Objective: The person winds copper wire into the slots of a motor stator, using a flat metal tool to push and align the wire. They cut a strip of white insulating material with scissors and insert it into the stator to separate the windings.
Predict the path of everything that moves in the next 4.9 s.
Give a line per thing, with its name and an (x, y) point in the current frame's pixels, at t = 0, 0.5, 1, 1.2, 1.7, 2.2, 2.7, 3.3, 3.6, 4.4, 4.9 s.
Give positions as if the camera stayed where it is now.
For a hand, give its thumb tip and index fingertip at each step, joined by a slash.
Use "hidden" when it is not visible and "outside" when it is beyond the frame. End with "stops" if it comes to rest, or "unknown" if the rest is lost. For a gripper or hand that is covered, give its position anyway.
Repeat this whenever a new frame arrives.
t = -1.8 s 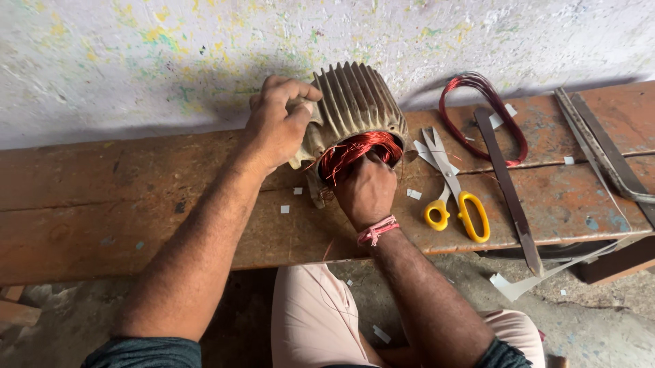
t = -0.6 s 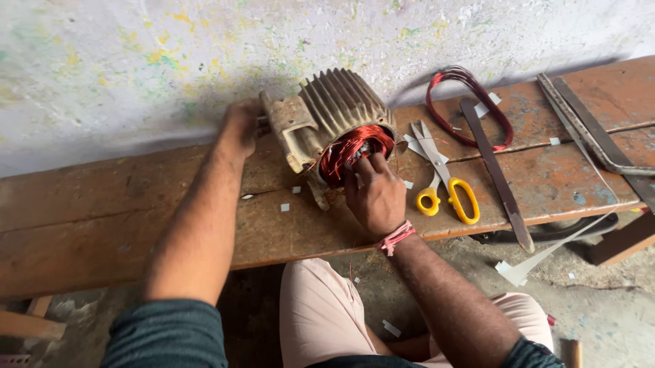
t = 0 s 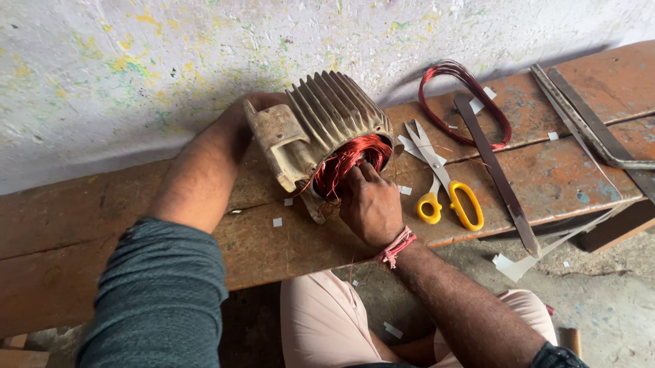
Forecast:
finned motor stator with copper windings: (326, 138) (325, 135) (327, 135) (321, 139) (325, 133) (322, 131) (321, 131) (322, 131) (322, 140) (320, 134) (315, 130)
left hand: (294, 107)/(299, 113) (291, 94)/(296, 99) (278, 74)/(304, 94) (276, 79)/(305, 96) (309, 128)/(305, 95) (309, 135)/(303, 93) (307, 130)/(300, 99) (283, 89)/(285, 94) (302, 86)/(302, 98) (295, 104)/(297, 117) (260, 86)/(265, 97)
right hand: (347, 190)/(347, 177) (344, 189)/(343, 171) (339, 201)/(348, 170) (350, 216)/(355, 182) (367, 215)/(363, 210) (391, 215)/(398, 210) (393, 170)/(401, 170) (355, 235)/(354, 211) (340, 219)/(343, 175) (351, 220)/(350, 174) (355, 218)/(353, 175)

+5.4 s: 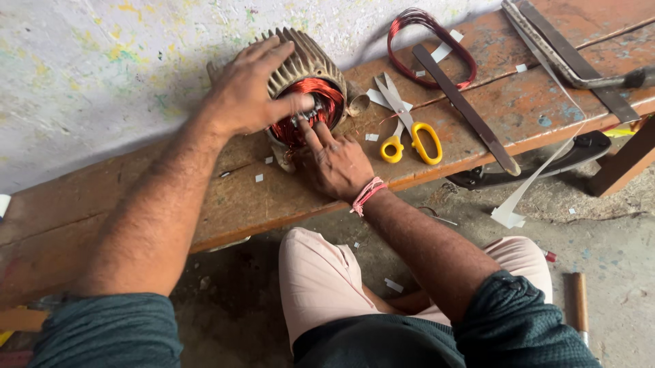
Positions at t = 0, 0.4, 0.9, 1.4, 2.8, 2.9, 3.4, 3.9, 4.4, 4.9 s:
left hand: (300, 102)/(281, 45) (304, 102)/(289, 52) (305, 103)/(287, 52) (304, 103)/(285, 49) (252, 60)/(249, 63) stops
right hand: (314, 165)/(306, 117) (321, 176)/(320, 139) (313, 167)/(306, 124) (299, 142)/(308, 131) (300, 137)/(307, 135) (301, 134)/(306, 133) (306, 143)/(305, 130) (323, 151)/(304, 128) (314, 147)/(304, 130) (300, 171)/(304, 123)

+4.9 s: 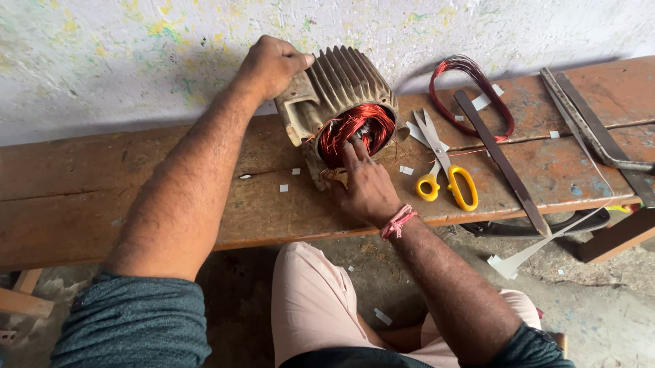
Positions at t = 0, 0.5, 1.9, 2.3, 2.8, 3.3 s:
right hand: (334, 185)/(348, 139) (342, 181)/(347, 150) (371, 177)/(354, 152) (349, 163)/(350, 157) (348, 150)/(355, 153) (352, 159)/(359, 160)

